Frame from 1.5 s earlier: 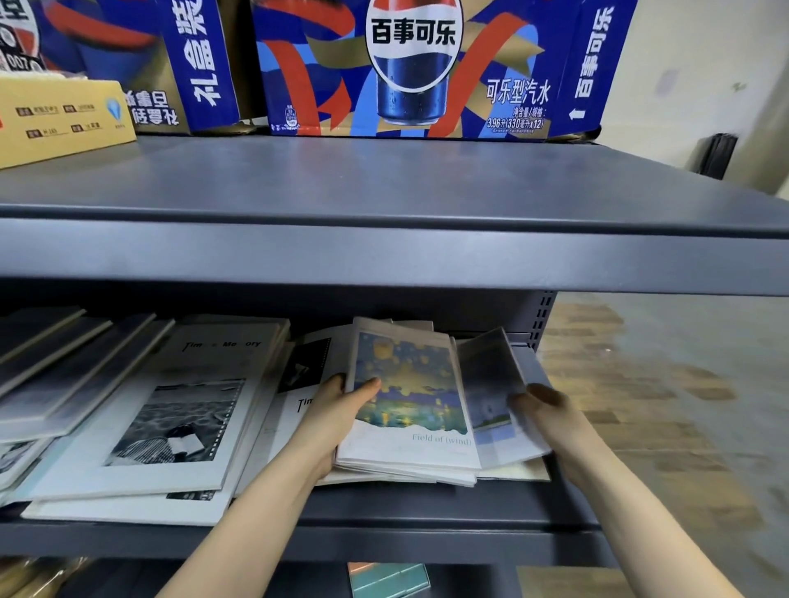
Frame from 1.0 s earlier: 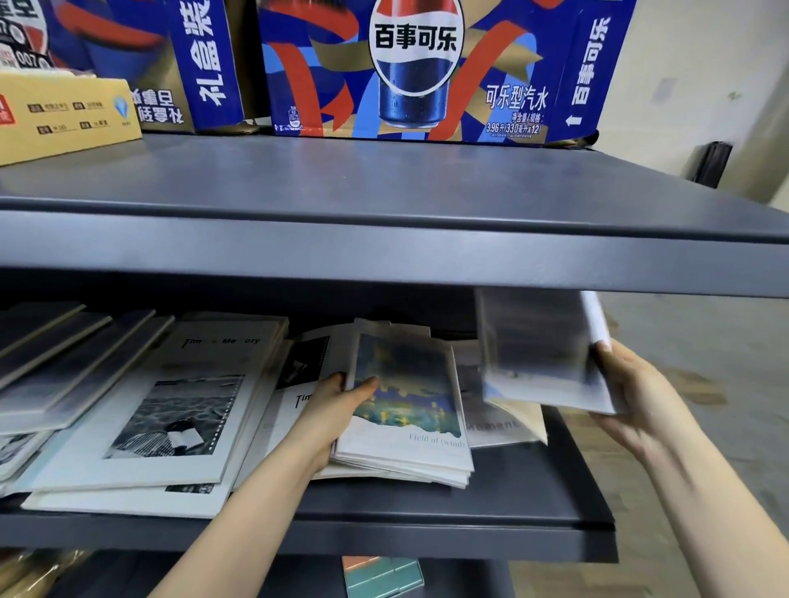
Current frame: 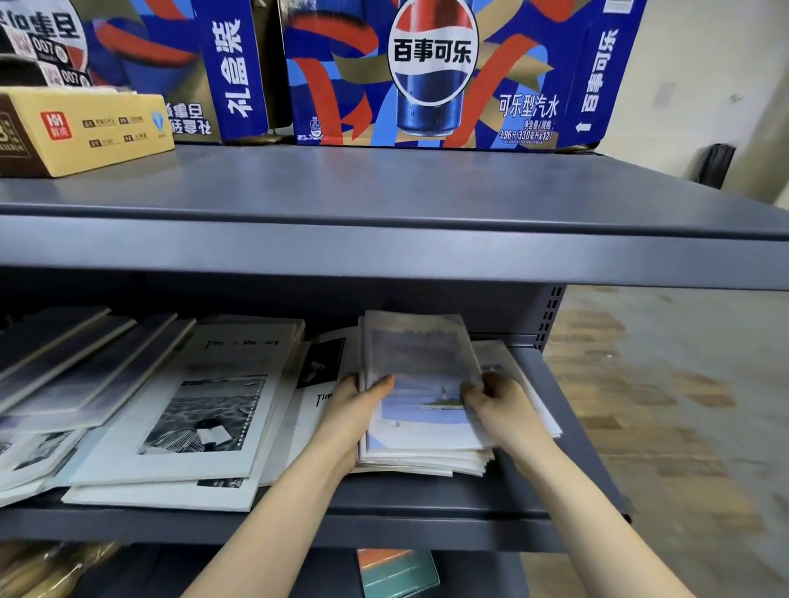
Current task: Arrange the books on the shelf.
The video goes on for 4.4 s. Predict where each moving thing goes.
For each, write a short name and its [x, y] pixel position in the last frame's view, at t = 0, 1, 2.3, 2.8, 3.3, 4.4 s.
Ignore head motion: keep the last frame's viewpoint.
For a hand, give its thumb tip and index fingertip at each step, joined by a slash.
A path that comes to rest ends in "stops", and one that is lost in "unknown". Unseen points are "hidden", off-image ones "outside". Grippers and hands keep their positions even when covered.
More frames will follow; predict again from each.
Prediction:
stack of small illustrated notebooks: [422, 401] [497, 381] [516, 382] [538, 388] [491, 395] [492, 395]
Clear Weather lighthouse notebook: [422, 382] [500, 374] [520, 379] [542, 384] [494, 391] [492, 400]
Time & Memory notebook with photo collage: [318, 388] [318, 388] [344, 396] stops
left hand: [394, 372]/[377, 367] [431, 347]/[435, 346] [427, 479]/[431, 449] [399, 473]/[418, 445] [476, 393]/[462, 377] [479, 420]/[457, 384]
right hand: [464, 383]/[473, 401] [525, 388]/[513, 383] [544, 392]/[528, 391] [564, 394]/[554, 398] [517, 400]/[506, 394] [518, 413]/[523, 371]

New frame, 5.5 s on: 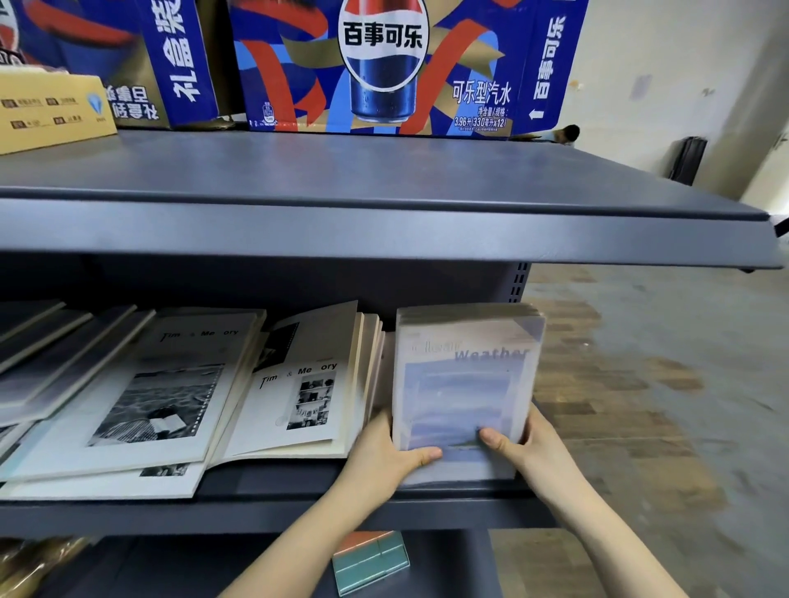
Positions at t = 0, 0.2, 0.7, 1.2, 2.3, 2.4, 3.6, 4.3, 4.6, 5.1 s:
stack of small illustrated notebooks: [462, 395] [460, 396] [427, 385] [426, 406] [429, 411] [431, 416] [444, 476] [450, 441] [465, 374] [473, 396]
Clear Weather lighthouse notebook: [462, 399] [460, 396] [427, 385] [426, 403] [429, 408] [430, 413] [446, 488] hidden hidden hidden
Moment notebook with blue cover: hidden hidden [482, 353] [467, 365] [495, 388] [497, 391] [437, 392] [450, 435] [468, 376] [473, 404]
left hand: [441, 450]/[426, 409] [449, 438]/[435, 396] [417, 401]/[383, 366] [417, 414]/[394, 397] [415, 419]/[391, 396] [415, 425]/[391, 399] [399, 450]/[404, 450] [425, 470]/[413, 435] [446, 417]/[408, 365] [439, 447]/[395, 387]
right hand: [472, 429]/[484, 400] [481, 411]/[483, 405] [471, 376]/[494, 401] [495, 397]/[507, 377] [526, 395]/[536, 409] [525, 401]/[542, 413] [503, 399]/[487, 379] [474, 421]/[480, 425] [495, 367]/[502, 342] [492, 422]/[503, 366]

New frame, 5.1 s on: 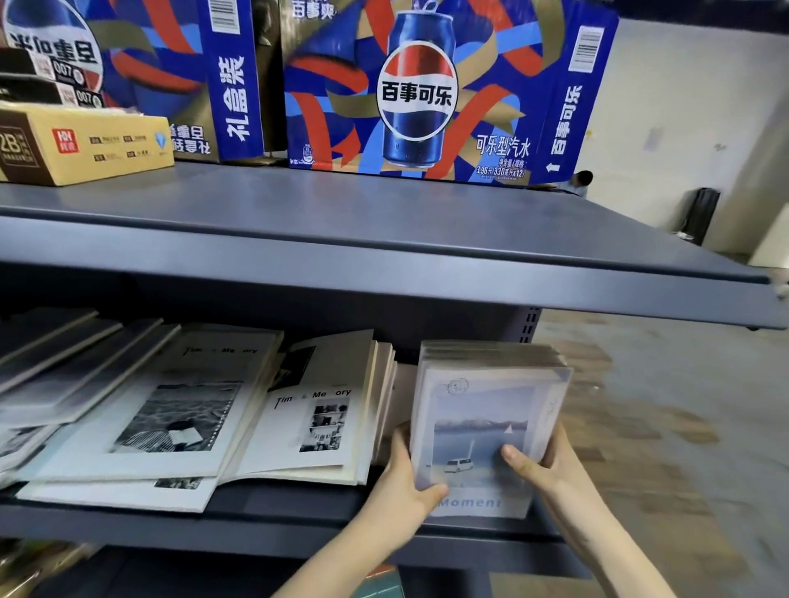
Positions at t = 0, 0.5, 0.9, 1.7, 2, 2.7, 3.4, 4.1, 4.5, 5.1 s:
stack of small illustrated notebooks: [483, 432] [503, 433] [493, 436] [481, 411] [480, 402] [483, 401] [482, 400] [475, 403] stops
Moment notebook with blue cover: [483, 439] [506, 435] [495, 434] [483, 406] [482, 398] [484, 398] [483, 394] [476, 396] stops
left hand: [447, 481]/[406, 417] [469, 461]/[436, 426] [458, 429]/[452, 436] [450, 403]/[448, 412] [496, 439]/[464, 401] [470, 440]/[443, 388] [476, 430]/[449, 392] [321, 454]/[306, 448] [311, 490]/[293, 469] [348, 509]/[343, 471]
right hand: [502, 458]/[514, 403] [523, 429]/[527, 428] [520, 419]/[548, 444] [497, 471]/[525, 399] [501, 459]/[522, 405] [500, 456]/[513, 407] [503, 453]/[516, 422] [356, 431]/[351, 435] [348, 429]/[362, 432] [373, 453]/[361, 447]

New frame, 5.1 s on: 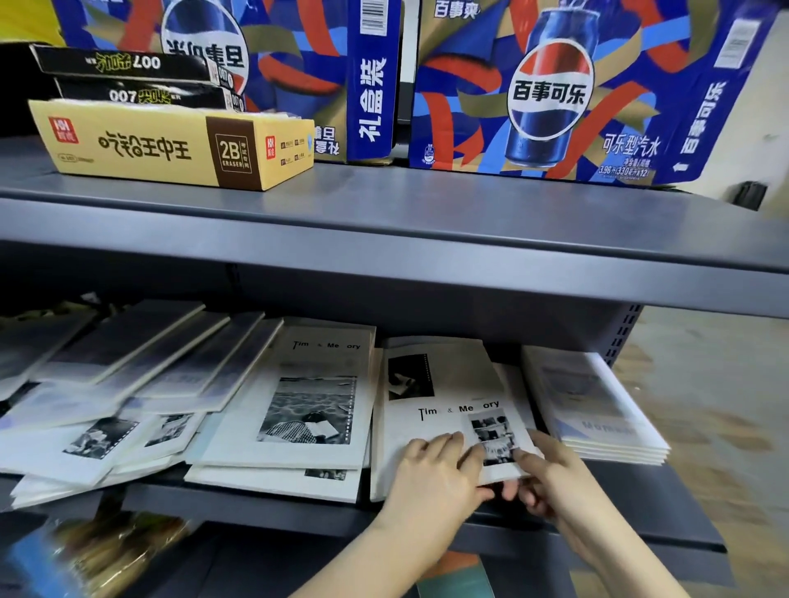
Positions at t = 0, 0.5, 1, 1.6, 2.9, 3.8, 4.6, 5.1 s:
Time & Memory notebook with photo collage: [446, 411] [486, 388] [418, 383] [369, 406] [396, 388] [398, 417] [339, 387] [315, 386]
Time & Memory notebook with sea photo: [306, 397] [306, 397] [312, 402] [276, 443] hidden hidden hidden hidden
Time & Memory notebook with blue spine: hidden [446, 381] [446, 381] [446, 381] [446, 381] [446, 381] [446, 381] [426, 391]
left hand: [494, 506]/[474, 468] [334, 441]/[305, 424] [366, 491]/[346, 465] [280, 405]/[271, 390] [343, 383]/[335, 380] [342, 413]/[342, 414] [271, 405]/[279, 396] [249, 409]/[248, 390]
right hand: [512, 452]/[499, 446] [560, 442]/[548, 430] [488, 430]/[483, 412] [426, 445]/[421, 444] [448, 415]/[444, 398] [447, 441]/[441, 424] [383, 406]/[395, 385] [409, 406]/[408, 390]

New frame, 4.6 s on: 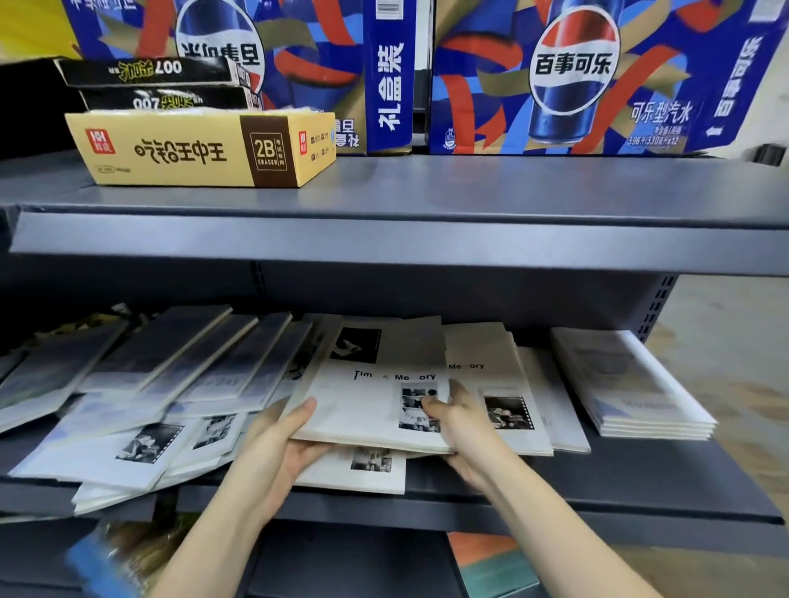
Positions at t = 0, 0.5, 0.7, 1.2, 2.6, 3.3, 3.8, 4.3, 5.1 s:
Time & Memory notebook with photo collage: [376, 380] [351, 380] [354, 381] [355, 382] [359, 383] [359, 383] hidden hidden hidden
Time & Memory notebook with blue spine: [483, 385] [476, 380] [472, 387] [486, 397] [522, 416] [430, 372] [352, 380] [356, 381] [349, 381]
left hand: [314, 401]/[318, 392] [290, 407]/[287, 388] [292, 409]/[284, 388] [292, 410]/[279, 389] [473, 454]/[462, 441] [371, 408]/[371, 376] [281, 395]/[279, 374] [349, 428]/[332, 399] [387, 500]/[387, 416]
right hand: [423, 396]/[431, 374] [447, 394]/[443, 379] [511, 417]/[546, 406] [559, 408]/[552, 408] [606, 438]/[595, 425] [513, 401]/[500, 388] [411, 412]/[418, 405] [393, 405]/[399, 415] [478, 390]/[466, 381]

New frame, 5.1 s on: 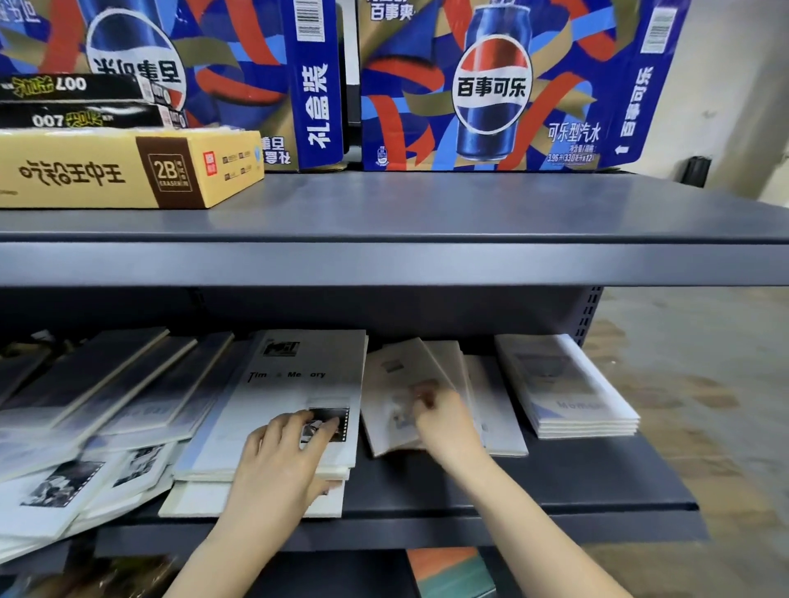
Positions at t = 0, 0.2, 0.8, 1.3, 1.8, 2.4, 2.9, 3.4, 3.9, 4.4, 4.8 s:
fine Day notebook with blue cover: [404, 395] [412, 392] [406, 389] [405, 371] [463, 404] [466, 413] [478, 410] [499, 376] [493, 377] [496, 361] [476, 407]
small notebook with purple cover: [451, 367] [451, 367] [451, 367] [451, 367] [451, 367] [413, 376] [422, 374] [443, 386] [438, 407] [427, 366] [438, 429]
left hand: [327, 522]/[327, 435] [411, 473]/[395, 430] [454, 432]/[427, 393] [381, 371]/[396, 389] [420, 423]/[422, 417] [387, 414]/[378, 397] [392, 415]/[394, 390] [481, 470]/[456, 421] [420, 526]/[430, 468] [415, 407]/[397, 377] [464, 457]/[448, 423]
right hand: [418, 402]/[407, 394] [464, 394]/[456, 376] [451, 406]/[463, 426] [460, 393]/[452, 404] [492, 408]/[486, 413] [496, 422]/[496, 432] [514, 428]/[510, 429] [533, 401]/[533, 400] [530, 395]/[527, 392] [533, 382]/[534, 381] [519, 413]/[500, 412]

